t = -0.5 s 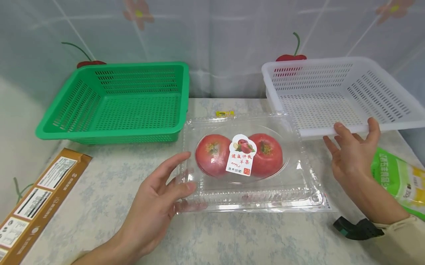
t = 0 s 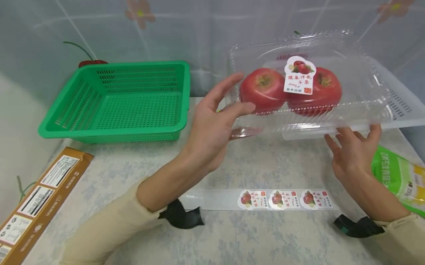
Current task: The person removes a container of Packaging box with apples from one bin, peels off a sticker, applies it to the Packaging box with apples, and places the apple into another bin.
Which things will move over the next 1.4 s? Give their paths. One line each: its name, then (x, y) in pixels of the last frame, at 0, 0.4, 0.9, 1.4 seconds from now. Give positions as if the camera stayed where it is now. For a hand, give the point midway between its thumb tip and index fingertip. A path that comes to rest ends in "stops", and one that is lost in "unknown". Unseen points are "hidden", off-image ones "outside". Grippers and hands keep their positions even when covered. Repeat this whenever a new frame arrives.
clear plastic box of two red apples: (302, 87) (334, 65) (330, 81) (325, 92)
left hand: (249, 89) (295, 67) (310, 74) (311, 79)

